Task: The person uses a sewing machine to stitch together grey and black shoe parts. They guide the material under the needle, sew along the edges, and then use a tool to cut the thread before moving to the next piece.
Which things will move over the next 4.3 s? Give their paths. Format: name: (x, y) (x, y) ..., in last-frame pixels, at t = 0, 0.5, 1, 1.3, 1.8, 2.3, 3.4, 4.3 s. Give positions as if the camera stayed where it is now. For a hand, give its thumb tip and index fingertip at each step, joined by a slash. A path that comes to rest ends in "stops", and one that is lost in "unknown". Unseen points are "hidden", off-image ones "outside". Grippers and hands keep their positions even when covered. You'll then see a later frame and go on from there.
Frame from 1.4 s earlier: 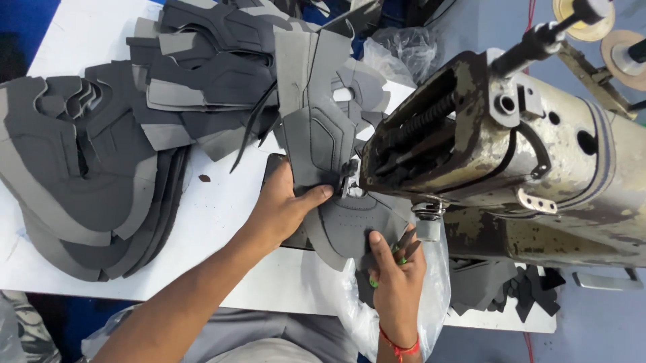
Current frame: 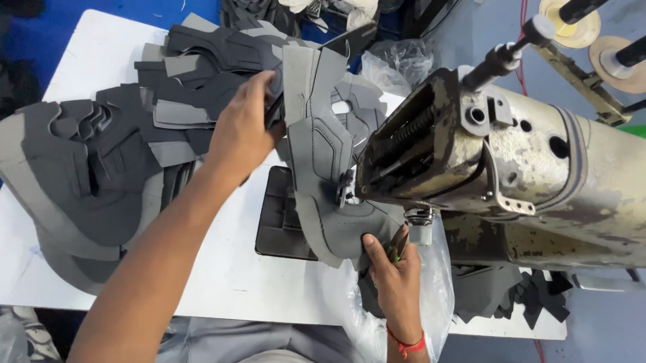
green-handled thread snips: (400, 248) (345, 250) (256, 254) (247, 244) (274, 278) (292, 299) (391, 246) (414, 323)
grey and black shoe upper: (325, 176) (296, 245) (296, 245) (296, 245) (296, 245) (296, 245) (283, 183) (301, 167)
grey and black shoe upper: (277, 106) (199, 122) (226, 187) (240, 185) (247, 176) (250, 15) (242, 64) (242, 64)
left hand: (283, 119)/(269, 74) (125, 204)/(139, 164) (168, 288)/(171, 248) (194, 292)/(180, 244) (198, 292)/(186, 244) (162, 95)/(182, 48) (313, 210)/(319, 222) (322, 181)/(323, 180)
right hand: (369, 236)/(373, 238) (342, 292)/(357, 273) (230, 247)/(258, 234) (228, 239)/(250, 227) (239, 245)/(248, 242) (269, 304)/(280, 291) (367, 232)/(373, 212) (396, 306)/(400, 297)

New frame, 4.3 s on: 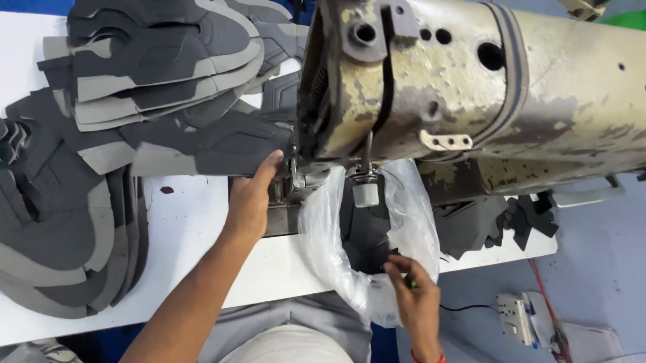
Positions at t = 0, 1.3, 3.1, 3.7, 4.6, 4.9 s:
green-handled thread snips: (410, 280) (410, 279) (343, 284) (420, 310) (318, 320) (349, 300)
grey and black shoe upper: (227, 147) (231, 167) stops
grey and black shoe upper: (40, 192) (40, 192) (185, 290) (298, 271) (294, 252) (296, 266)
small black shoe overlay panel: hidden (368, 238) (345, 211) (397, 266) (275, 276) (278, 279)
left hand: (274, 155)/(279, 153) (315, 261)/(306, 285) (140, 350)/(138, 291) (271, 283)/(278, 260) (272, 315)/(275, 288) (272, 312)/(276, 282)
right hand: (388, 267)/(392, 257) (391, 283)/(384, 266) (350, 293)/(348, 280) (385, 293)/(392, 278) (288, 318)/(287, 298) (323, 294)/(319, 278)

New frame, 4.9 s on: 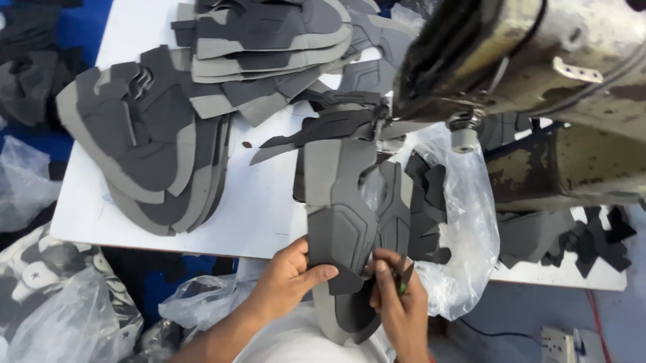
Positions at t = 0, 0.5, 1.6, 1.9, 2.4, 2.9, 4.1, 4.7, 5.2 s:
green-handled thread snips: (403, 278) (394, 283) (390, 281) (434, 258) (435, 268) (441, 269) (402, 269) (424, 278) (418, 279)
grey and black shoe upper: (355, 237) (355, 236) (350, 237) (350, 240) (362, 244) (363, 241) (359, 235) (373, 238) (370, 238)
small black shoe overlay panel: (338, 245) (339, 238) (335, 236) (332, 237) (325, 233) (325, 230) (343, 242) (369, 250) (366, 246)
left hand: (333, 270)/(336, 247) (335, 263)/(332, 241) (344, 274)/(344, 260) (344, 272)/(345, 261) (340, 265)/(338, 255) (341, 262)/(339, 252) (353, 275)/(354, 259) (350, 258)/(350, 246) (346, 237)/(330, 252)
right hand: (378, 268)/(374, 254) (379, 285)/(366, 256) (366, 282)/(368, 259) (408, 254)/(408, 241) (402, 264)/(410, 249) (407, 264)/(415, 250) (369, 274)/(371, 257) (388, 281)/(392, 273) (381, 283)/(392, 278)

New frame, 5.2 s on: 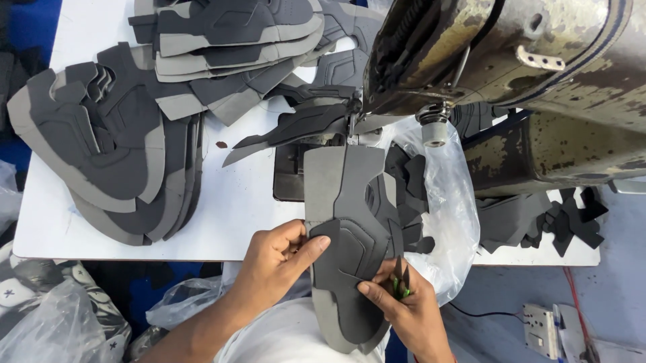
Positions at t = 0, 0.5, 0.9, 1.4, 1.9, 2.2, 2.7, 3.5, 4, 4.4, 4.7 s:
green-handled thread snips: (401, 279) (406, 276) (406, 281) (410, 278) (407, 253) (412, 230) (420, 196) (420, 174) (415, 163) (398, 171) (394, 170)
grey and black shoe upper: (349, 242) (356, 241) (363, 240) (364, 226) (357, 210) (363, 197) (365, 183) (365, 173) (362, 158) (337, 165) (333, 170)
small black shoe overlay panel: (346, 250) (353, 249) (359, 246) (357, 238) (354, 214) (359, 192) (359, 171) (356, 155) (363, 148) (358, 146) (351, 132)
left hand: (324, 243)/(308, 259) (330, 236)/(329, 242) (343, 231)/(326, 239) (346, 214)/(330, 222) (345, 185)/(328, 192) (350, 161)/(331, 171) (351, 144)/(328, 153) (339, 165)/(332, 157) (347, 136)/(339, 131) (349, 119)/(365, 120) (346, 139)/(342, 124)
right hand: (364, 285)/(375, 280) (370, 282)/(388, 248) (370, 286)/(395, 230) (372, 284)/(398, 226) (366, 257)/(394, 204) (372, 234)/(401, 185) (378, 203)/(396, 163) (383, 185)/(393, 177) (377, 170)/(394, 173) (361, 168)/(372, 179) (360, 164)/(367, 176)

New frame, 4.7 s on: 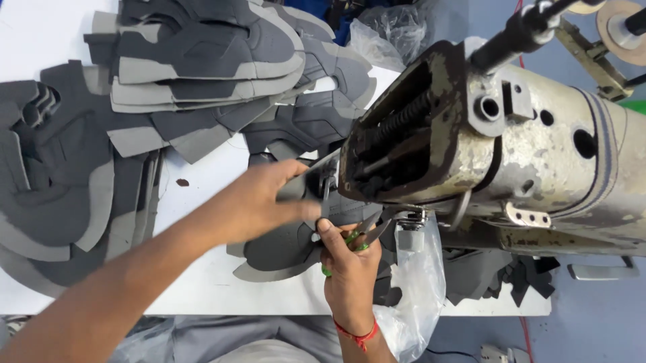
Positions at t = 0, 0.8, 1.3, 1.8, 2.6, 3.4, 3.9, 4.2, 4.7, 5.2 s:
green-handled thread snips: (360, 235) (375, 233) (351, 274) (321, 272) hidden (420, 247) (345, 283) (314, 303) (276, 247) (207, 234)
grey and black shoe upper: (298, 123) (298, 123) (298, 123) (298, 123) (298, 123) (298, 123) (298, 123) (262, 27) (43, 124) (106, 138)
grey and black shoe upper: (298, 230) (298, 220) (309, 205) (308, 200) (318, 179) (314, 172) (303, 199) stops
small black shoe overlay panel: (321, 192) (316, 196) (325, 163) (329, 155) (304, 160) (294, 152) (287, 182) stops
left hand: (314, 204)/(312, 181) (306, 213)/(305, 173) (313, 186)/(316, 155) (318, 180)/(319, 151) (315, 203)/(312, 173) (316, 197)/(307, 171) (260, 207)/(250, 195) (252, 137)/(228, 93) (57, 202)/(28, 156) (71, 268)/(50, 239)
right hand: (327, 225)/(333, 238) (343, 216)/(353, 202) (324, 263)/(319, 265) (332, 250)/(327, 266) (376, 219)/(379, 225) (395, 243)/(392, 240) (350, 282)/(323, 280) (313, 304)/(313, 298) (248, 255)/(279, 228) (169, 219)/(202, 216)

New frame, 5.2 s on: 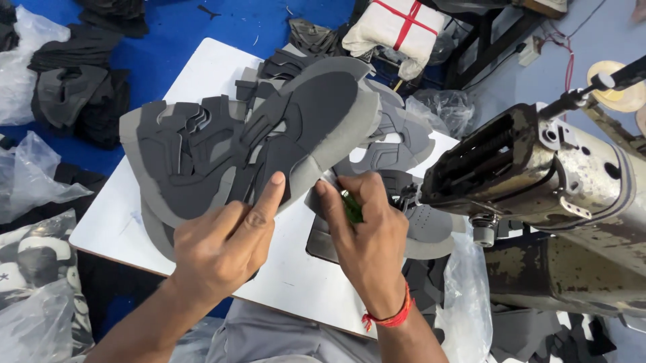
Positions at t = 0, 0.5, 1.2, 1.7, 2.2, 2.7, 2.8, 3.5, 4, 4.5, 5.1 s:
green-handled thread snips: (346, 200) (317, 309) (395, 312) (400, 311) (402, 314) (466, 277) (460, 250) (452, 249) (481, 273) (423, 325) (413, 310)
grey and black shoe upper: (298, 131) (341, 53) (297, 105) stops
grey and black shoe upper: (409, 212) (409, 212) (409, 212) (409, 212) (409, 212) (409, 212) (375, 207) (367, 186) (354, 168) (359, 192) (359, 192)
small black shoe overlay panel: (362, 198) (362, 198) (362, 198) (362, 198) (362, 198) (362, 198) (357, 198) (360, 186) (367, 177) (366, 193) (366, 193)
left hand: (260, 207)/(278, 177) (277, 109)/(323, 75) (308, 277)/(302, 274) (313, 276)/(303, 276) (312, 279)/(303, 279) (374, 236)/(377, 255) (378, 216)/(382, 246) (381, 210)/(381, 222) (390, 194)/(390, 204) (354, 272)/(343, 282) (345, 290)/(338, 288)
right hand: (327, 185)/(343, 189) (301, 312)/(313, 307) (392, 301)/(400, 299) (390, 298)/(396, 298) (395, 305)/(399, 301) (450, 256)/(457, 251) (440, 238)/(449, 226) (431, 232)/(436, 222) (467, 257)/(462, 250) (409, 316)/(422, 311) (401, 305)/(417, 302)

